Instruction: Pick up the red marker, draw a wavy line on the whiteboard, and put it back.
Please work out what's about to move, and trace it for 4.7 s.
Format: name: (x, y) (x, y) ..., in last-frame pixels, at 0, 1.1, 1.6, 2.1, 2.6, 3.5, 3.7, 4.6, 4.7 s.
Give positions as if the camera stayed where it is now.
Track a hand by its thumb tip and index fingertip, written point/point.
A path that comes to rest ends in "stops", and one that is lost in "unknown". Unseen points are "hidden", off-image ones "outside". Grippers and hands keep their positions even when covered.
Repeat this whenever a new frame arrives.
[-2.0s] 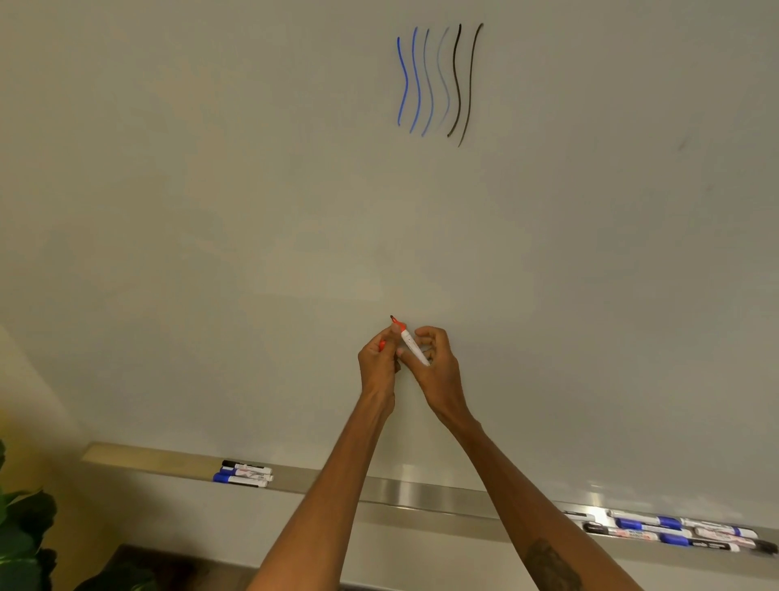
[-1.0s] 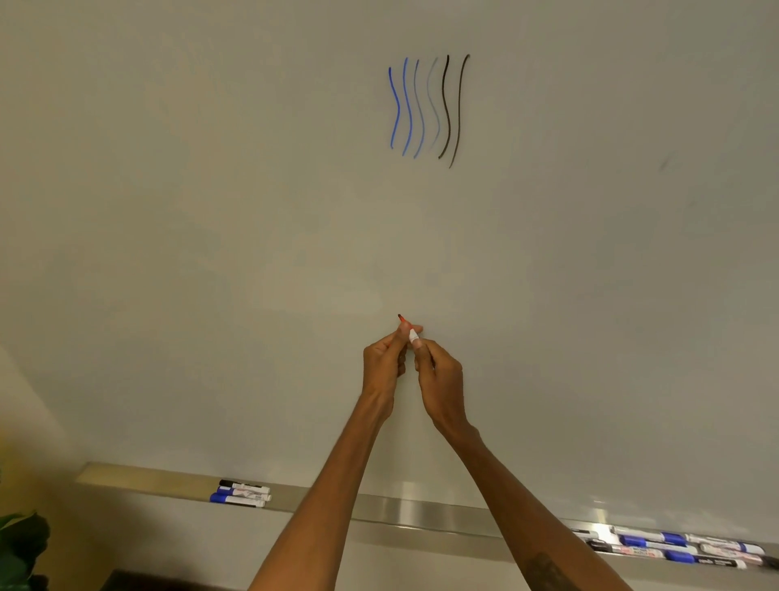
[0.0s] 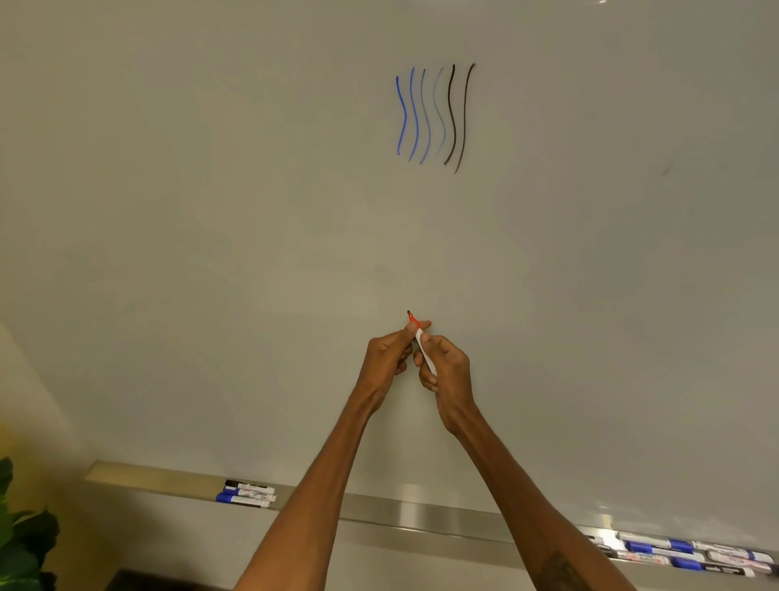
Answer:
red marker: (422, 344) (425, 323) (445, 302) (466, 294) (512, 238) (515, 94) (502, 151) (508, 184) (526, 196)
left hand: (411, 323)/(425, 324) (409, 291)/(423, 301) (418, 272)/(424, 285) (430, 275)/(441, 279) (382, 261)/(393, 233) (376, 185)/(375, 173) (375, 186)/(374, 172) (383, 190)/(384, 183) (384, 192)/(384, 182)
right hand: (426, 336)/(415, 349) (424, 311)/(416, 306) (469, 309)/(430, 294) (454, 285)/(445, 275) (495, 225)/(491, 216) (501, 82)/(502, 72) (491, 140)/(491, 130) (497, 177)/(497, 163) (501, 189)/(502, 179)

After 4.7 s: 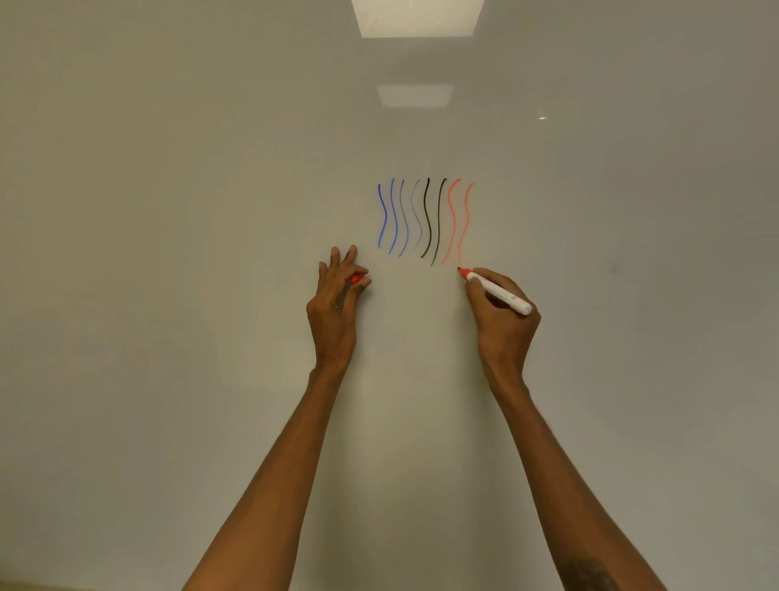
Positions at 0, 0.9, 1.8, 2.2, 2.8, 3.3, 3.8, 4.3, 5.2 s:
red marker: (497, 291) (445, 369) (436, 387) (410, 416) (347, 482) (279, 560) outside outside outside
left hand: (365, 281)/(365, 272) (386, 353)/(388, 340) (391, 376)/(396, 364) (376, 406)/(370, 390) (317, 477)/(313, 469) (263, 553)/(257, 541) outside/(228, 586) outside outside
right hand: (474, 284)/(474, 275) (429, 366)/(422, 356) (422, 388)/(416, 376) (395, 418)/(398, 410) (358, 486)/(354, 486) (297, 555)/(291, 580) outside outside outside

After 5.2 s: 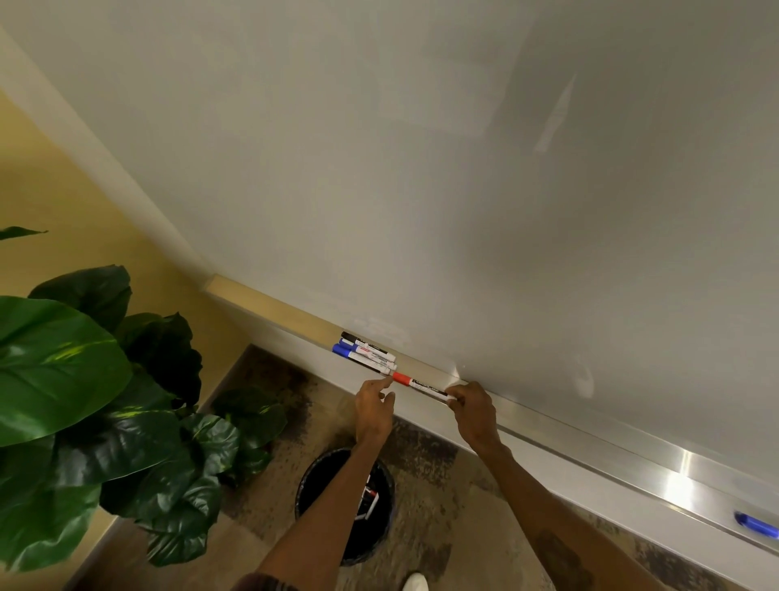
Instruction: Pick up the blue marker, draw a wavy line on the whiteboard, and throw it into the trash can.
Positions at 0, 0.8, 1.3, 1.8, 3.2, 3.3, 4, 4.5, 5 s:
blue marker: (766, 529) (766, 529) (766, 529) (766, 529) (727, 478) (728, 469) (705, 421) (725, 425) outside
left hand: (390, 393)/(389, 378) (438, 407)/(440, 393) (602, 472)/(600, 457) (749, 531)/(745, 528) (739, 474)/(747, 465) (745, 465)/(754, 454) (740, 427)/(754, 422) (736, 392)/(742, 388) outside
right hand: (452, 402)/(449, 393) (496, 416)/(492, 400) (666, 490)/(664, 465) outside (764, 500)/(743, 480) (764, 486)/(740, 466) (745, 448)/(737, 428) (765, 440)/(749, 448) outside

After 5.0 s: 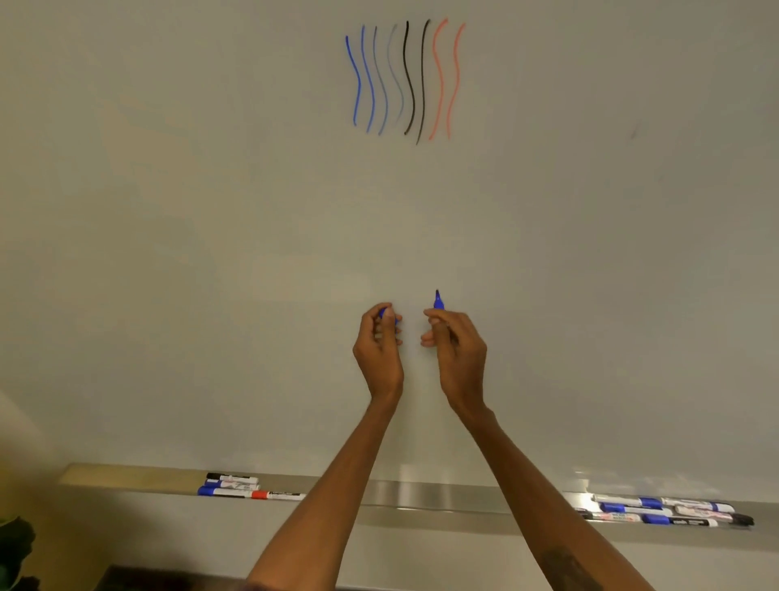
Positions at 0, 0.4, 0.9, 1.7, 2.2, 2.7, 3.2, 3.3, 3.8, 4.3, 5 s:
blue marker: (441, 313) (467, 237) (505, 130) (490, 151) (492, 154) (442, 244) (379, 303) (374, 309) (339, 328) (297, 368) (234, 451)
left hand: (386, 314)/(390, 308) (375, 222)/(374, 213) (358, 173)/(347, 144) (369, 175)/(367, 155) (369, 176)/(357, 146) (354, 212)/(346, 195) (317, 278)/(319, 268) (314, 285)/(316, 275) (292, 313)/(301, 304) (255, 358)/(267, 351) (194, 448)/(205, 438)
right hand: (443, 321)/(431, 309) (457, 230)/(459, 207) (495, 107)/(486, 95) (483, 127)/(484, 120) (487, 144)/(489, 133) (434, 241)/(423, 232) (381, 299)/(367, 293) (375, 304)/(362, 299) (341, 324)/(335, 319) (294, 368)/(289, 364) (240, 452)/(238, 450)

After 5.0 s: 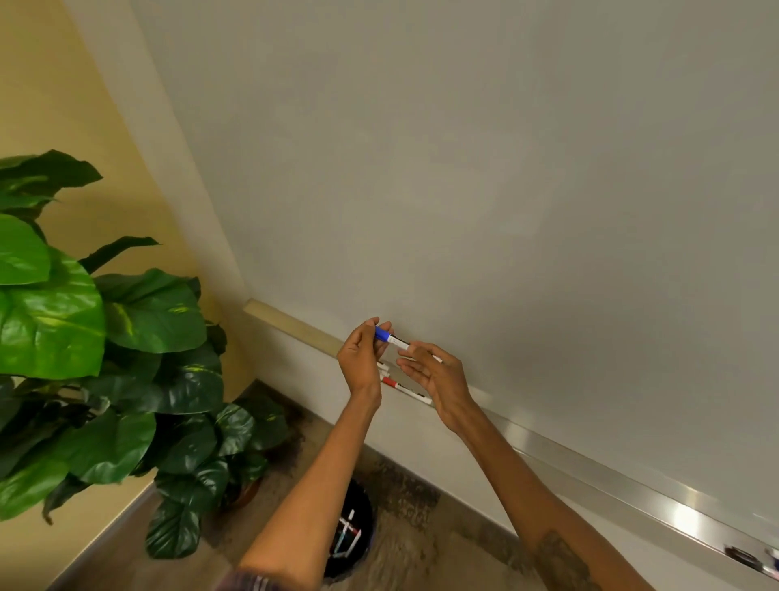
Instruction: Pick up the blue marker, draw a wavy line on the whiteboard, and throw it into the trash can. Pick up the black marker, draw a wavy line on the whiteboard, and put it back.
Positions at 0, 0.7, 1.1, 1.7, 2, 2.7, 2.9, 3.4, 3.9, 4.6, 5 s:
blue marker: (408, 346) (359, 473) (324, 513) hidden hidden hidden hidden hidden hidden hidden hidden
black marker: (757, 564) (757, 564) (757, 564) (757, 564) (757, 564) (757, 564) (757, 564) (777, 577) (748, 550) (682, 475) (656, 453)
left hand: (370, 328)/(379, 323) (326, 440)/(329, 438) (320, 444)/(323, 442) (425, 427)/(429, 427) (507, 436)/(507, 437) (709, 527)/(708, 526) (738, 547)/(716, 529) (770, 572)/(745, 549) (741, 529)/(731, 518) (699, 467)/(703, 463) (661, 433)/(674, 434)
right hand: (412, 349)/(407, 345) (362, 474)/(358, 468) (344, 459)/(347, 451) (443, 437)/(438, 433) (534, 448)/(529, 440) outside outside outside outside (697, 479)/(679, 466) (669, 443)/(654, 446)

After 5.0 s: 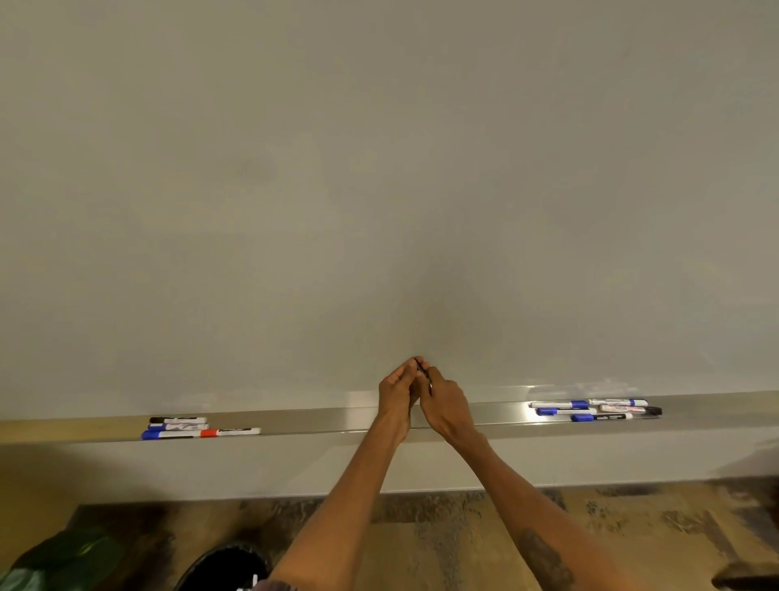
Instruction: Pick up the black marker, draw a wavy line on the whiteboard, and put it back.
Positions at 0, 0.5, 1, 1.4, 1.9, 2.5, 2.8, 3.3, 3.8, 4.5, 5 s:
black marker: (427, 379) (423, 335) (424, 165) (459, 59) outside (422, 23) outside (434, 107) (339, 224) (291, 264) (270, 293)
left hand: (414, 365)/(422, 361) (378, 301)/(385, 297) (328, 150)/(332, 140) (293, 52)/(301, 29) (312, 68)/(319, 54) (315, 71)/(321, 58) (313, 70)/(322, 59) (310, 79)/(318, 63) (244, 191)/(251, 185) (225, 251)/(232, 240) (209, 280)/(217, 271)
right hand: (420, 370)/(419, 377) (421, 332)/(417, 314) (438, 158)/(424, 131) (446, 28)/(427, 17) outside outside outside (410, 101)/(402, 79) (329, 222)/(319, 211) (278, 269)/(275, 258) (254, 296)/(249, 289)

